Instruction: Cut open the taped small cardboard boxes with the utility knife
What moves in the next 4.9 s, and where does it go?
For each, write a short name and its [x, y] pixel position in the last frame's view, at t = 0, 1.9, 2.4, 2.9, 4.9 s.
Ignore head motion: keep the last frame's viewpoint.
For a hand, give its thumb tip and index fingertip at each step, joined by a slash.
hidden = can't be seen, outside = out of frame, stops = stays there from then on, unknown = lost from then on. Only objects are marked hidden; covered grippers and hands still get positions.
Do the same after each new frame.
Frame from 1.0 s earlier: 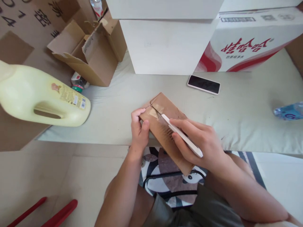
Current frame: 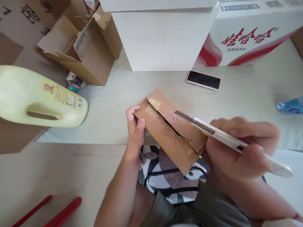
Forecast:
small brown cardboard box: [170, 131] [132, 145] [136, 147] [160, 116] [146, 124]
white utility knife: [234, 144] [187, 113] stops
right hand: [253, 145]/[231, 142] [182, 161]/[159, 140] [187, 166]/[164, 139] [171, 150]/[166, 138] [191, 121]/[186, 120]

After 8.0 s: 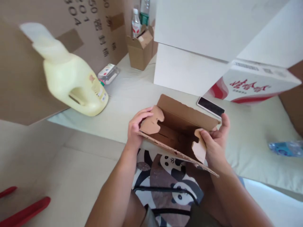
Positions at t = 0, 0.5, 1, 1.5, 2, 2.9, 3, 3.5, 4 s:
white utility knife: [194, 128] [194, 128] [194, 128] [194, 128] [192, 125] [187, 148] [187, 147] [238, 136] [234, 156]
small brown cardboard box: [178, 134] [175, 130] [166, 103] [172, 124] [163, 132] [165, 142] [165, 142] [168, 136] [168, 131]
left hand: [138, 118]/[153, 116] [148, 112]/[153, 111] [140, 109]/[153, 115] [148, 114]/[144, 108] [150, 117]/[144, 112] [148, 116]/[149, 115] stops
right hand: [199, 129]/[214, 115] [215, 133]/[206, 120] [192, 145]/[190, 124] [192, 139]/[186, 130] [192, 133]/[194, 123] [182, 137]/[179, 141] [184, 137]/[180, 138] [226, 129]/[231, 134] [211, 146]/[211, 152]

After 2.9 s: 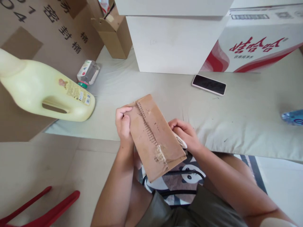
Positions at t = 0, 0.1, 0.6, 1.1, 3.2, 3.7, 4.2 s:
white utility knife: [179, 139] [179, 138] [230, 120] [222, 147] hidden [244, 156] hidden
small brown cardboard box: [155, 136] [155, 136] [158, 130] [159, 124] [164, 122] stops
right hand: [172, 129]/[169, 133] [174, 128]/[169, 130] [216, 114]/[222, 119] [196, 139]/[195, 146] unknown

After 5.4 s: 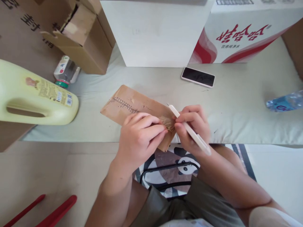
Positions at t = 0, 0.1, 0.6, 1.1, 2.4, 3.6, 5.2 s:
white utility knife: [189, 129] [182, 130] [180, 130] [180, 131] [175, 107] [175, 104] hidden
small brown cardboard box: [140, 113] [140, 114] [141, 115] [140, 116] [118, 129] [139, 116] [131, 113]
left hand: [165, 128]/[165, 132] [164, 128]/[164, 132] [153, 130]/[155, 133] [154, 132]/[154, 135] [81, 117]/[81, 127] [113, 111]/[106, 111] unknown
right hand: [174, 123]/[174, 124] [170, 124]/[170, 126] [170, 124]/[169, 127] [170, 125]/[169, 129] [166, 127]/[158, 122] [183, 126]/[162, 111] [185, 110]/[177, 111]

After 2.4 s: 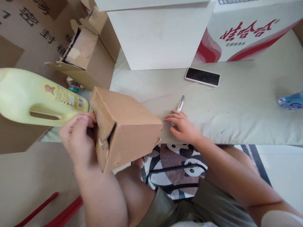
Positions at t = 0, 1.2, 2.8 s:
small brown cardboard box: [125, 129] [144, 117] [137, 114]
left hand: [92, 119]/[93, 128] [120, 112]/[114, 113] unknown
right hand: [171, 128]/[163, 122] [188, 125]/[167, 112] [190, 109]/[182, 111]

